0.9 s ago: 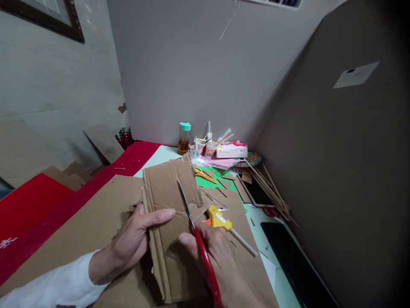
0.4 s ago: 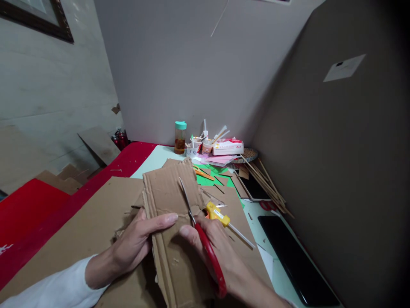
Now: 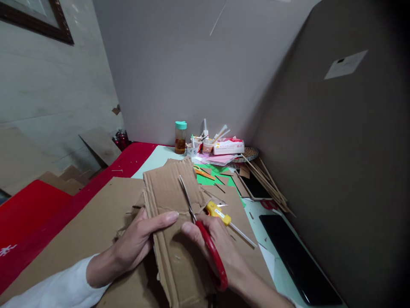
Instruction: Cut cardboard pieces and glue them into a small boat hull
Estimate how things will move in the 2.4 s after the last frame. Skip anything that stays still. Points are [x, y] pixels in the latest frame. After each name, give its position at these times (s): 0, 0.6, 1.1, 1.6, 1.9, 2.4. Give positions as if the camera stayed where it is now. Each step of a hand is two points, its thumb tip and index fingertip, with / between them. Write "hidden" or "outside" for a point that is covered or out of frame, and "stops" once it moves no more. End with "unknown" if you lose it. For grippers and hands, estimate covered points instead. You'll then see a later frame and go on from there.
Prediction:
corrugated cardboard piece: [177, 233] [177, 235] [175, 238] [179, 240] [181, 242] [181, 244]
left hand: [181, 214]/[188, 194] [181, 218]/[192, 203] [167, 195]/[174, 187] [169, 196]/[171, 183] [173, 200]/[171, 184] [177, 209]/[177, 189]
right hand: [178, 223]/[198, 244] [181, 224]/[199, 245] [176, 227]/[201, 247] [189, 223]/[204, 246] [187, 226]/[211, 247] [183, 228]/[212, 247]

